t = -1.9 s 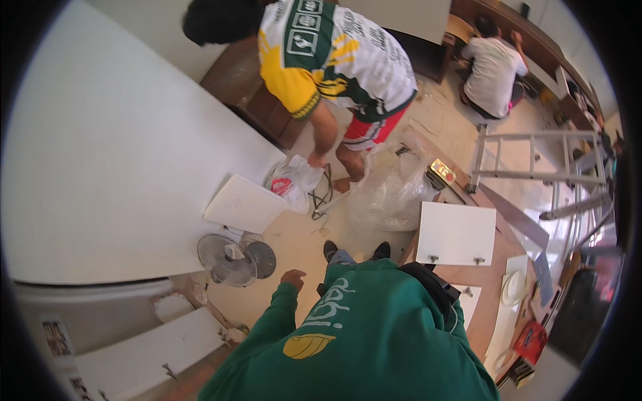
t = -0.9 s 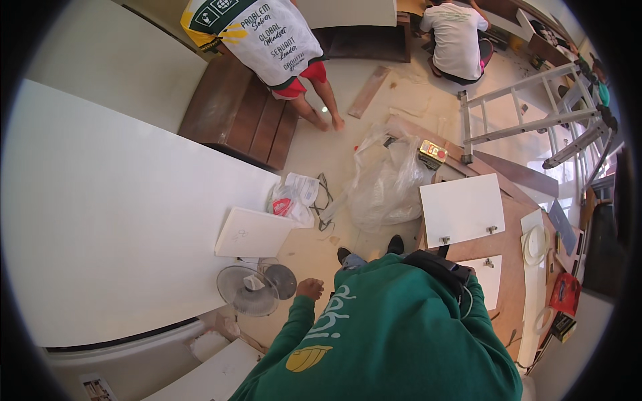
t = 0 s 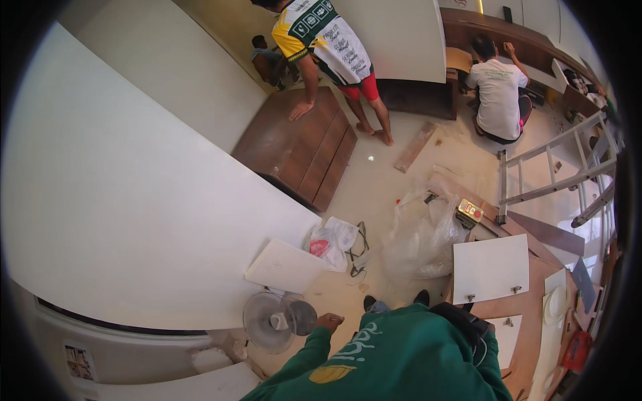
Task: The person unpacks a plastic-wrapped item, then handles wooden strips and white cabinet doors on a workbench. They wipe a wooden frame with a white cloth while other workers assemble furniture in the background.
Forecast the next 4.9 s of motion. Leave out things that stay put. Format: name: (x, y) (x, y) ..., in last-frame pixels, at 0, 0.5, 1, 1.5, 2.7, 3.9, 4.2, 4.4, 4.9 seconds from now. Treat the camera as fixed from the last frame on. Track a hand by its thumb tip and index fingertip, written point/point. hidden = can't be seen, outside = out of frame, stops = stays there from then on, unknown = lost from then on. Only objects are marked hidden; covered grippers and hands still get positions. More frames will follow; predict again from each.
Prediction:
left hand: (343, 319)/(338, 320) (341, 324)/(334, 323) (343, 320)/(336, 320) (341, 325)/(337, 320) (334, 296)/(328, 289) (325, 295)/(322, 286) (305, 293)/(307, 287) (301, 289)/(305, 286) (314, 269)/(320, 266)
right hand: (477, 328)/(480, 330) (477, 322)/(481, 322) (477, 325)/(481, 326) (478, 303)/(482, 304) (464, 245)/(468, 246) (462, 308)/(464, 310) (437, 333)/(442, 340) (424, 351)/(422, 358) (371, 391)/(371, 393)

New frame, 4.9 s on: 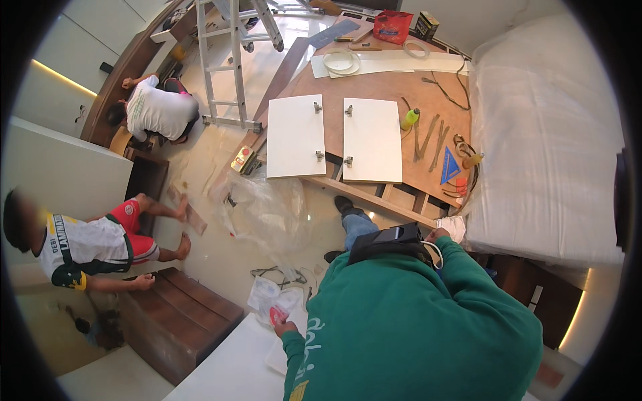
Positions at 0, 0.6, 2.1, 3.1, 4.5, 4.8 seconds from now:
clear plastic wrapping sheet: (265, 213) (265, 213) (265, 213) (265, 213) (263, 244) (270, 176)
left hand: (289, 320)/(286, 314) (313, 304)/(308, 301) (371, 69)/(318, 61) (342, 301)/(338, 308) (318, 253)/(302, 240) (369, 185)/(349, 166)
right hand: (424, 241)/(428, 240) (422, 190)/(425, 192) (362, 67)/(319, 72) (305, 210)/(303, 191) (260, 232)/(260, 207) (295, 172)/(294, 164)

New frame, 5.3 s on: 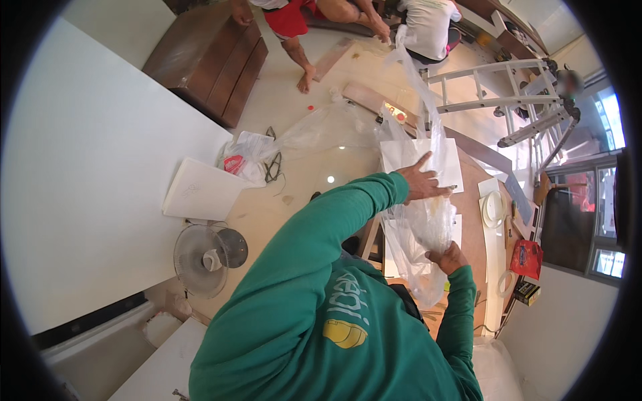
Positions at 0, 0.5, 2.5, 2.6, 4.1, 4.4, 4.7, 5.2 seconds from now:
clear plastic wrapping sheet: (421, 206) (356, 205) (371, 100) (364, 92) (365, 108) (370, 105) (363, 112) (387, 39)
left hand: (405, 203)/(440, 190) (343, 230)/(334, 224) (427, 195)/(434, 131) (433, 169)/(438, 141) (411, 192)/(418, 141) (414, 209)/(429, 152) (425, 208)/(429, 157) (459, 75)/(457, 53)
right hand: (426, 254)/(433, 244) (384, 257)/(397, 225) (404, 187)/(397, 170) (396, 182)/(389, 164) (436, 171)/(447, 102) (474, 209)/(450, 111) (407, 160)/(392, 142) (393, 201)/(391, 143)

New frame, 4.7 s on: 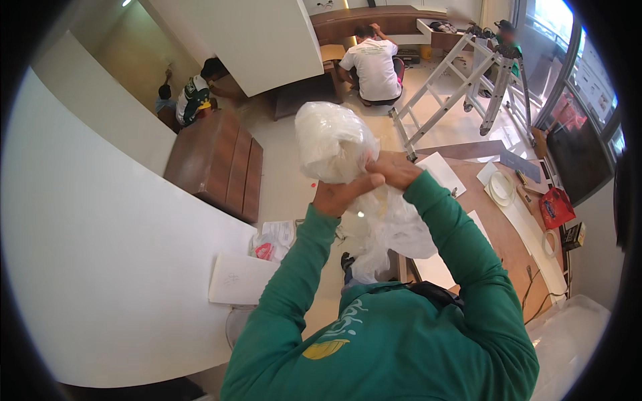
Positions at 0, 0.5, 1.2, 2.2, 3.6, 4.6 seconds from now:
clear plastic wrapping sheet: (343, 160) (325, 101) (348, 132) (188, 212) (263, 159) (254, 165)
left hand: (377, 181)/(366, 151) (341, 96)/(340, 85) (338, 149)/(307, 111) (145, 206)/(122, 197) (281, 164)/(268, 150) (235, 149)/(264, 133)
right hand: (354, 161)/(355, 163) (365, 195)/(354, 163) (414, 152)/(405, 128) (226, 221)/(233, 209) (304, 196)/(311, 152) (316, 212)/(313, 191)

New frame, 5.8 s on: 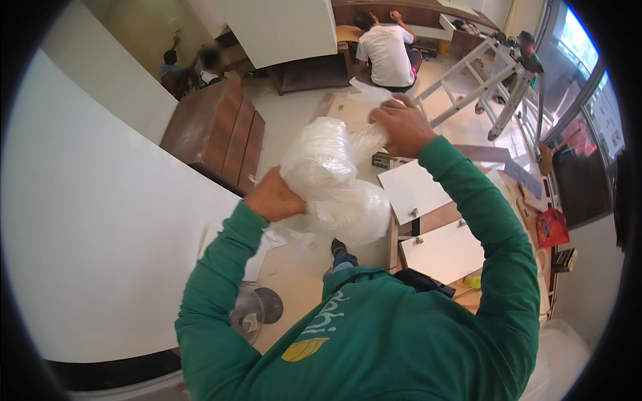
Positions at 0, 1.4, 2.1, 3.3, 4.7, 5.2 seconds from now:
clear plastic wrapping sheet: (331, 175) (373, 128) (373, 142) (379, 146) (367, 131) (380, 132)
left hand: (311, 206)/(315, 167) (379, 184)/(375, 139) (375, 156)/(367, 138) (361, 157)/(362, 144) (380, 144)/(355, 136) (382, 144)/(369, 128)
right hand: (384, 134)/(376, 120) (381, 141)/(374, 128) (413, 163)/(416, 161) (399, 153)/(387, 147) (395, 171)/(397, 165) (398, 169)/(392, 169)

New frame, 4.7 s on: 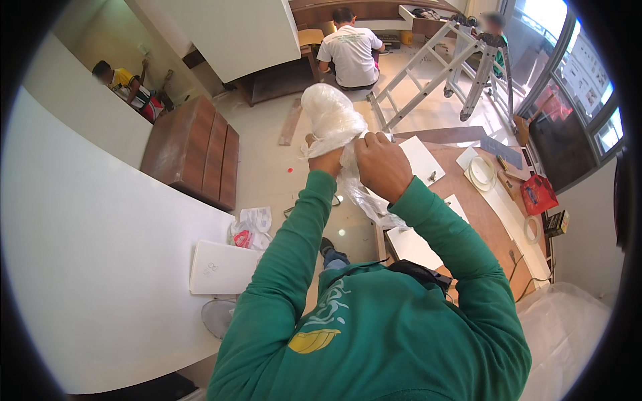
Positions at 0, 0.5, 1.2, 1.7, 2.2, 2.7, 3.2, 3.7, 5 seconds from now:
clear plastic wrapping sheet: (336, 125) (348, 124) (363, 132) (372, 134) (368, 143) (384, 136) (400, 141) (315, 178) hidden
left hand: (351, 136)/(326, 133) (353, 136)/(339, 124) (361, 143)/(359, 126) (368, 136)/(355, 121) (363, 136)/(362, 129) (377, 134)/(379, 127) (379, 160)/(383, 148) (313, 176)/(316, 181) (269, 216)/(256, 215)
right hand: (366, 158)/(368, 152) (368, 155)/(363, 156) (372, 138)/(378, 111) (376, 126)/(380, 106) (384, 137)/(384, 123) (392, 135)/(404, 124) (399, 157)/(411, 151) (398, 224)/(408, 219) (402, 355)/(402, 360)

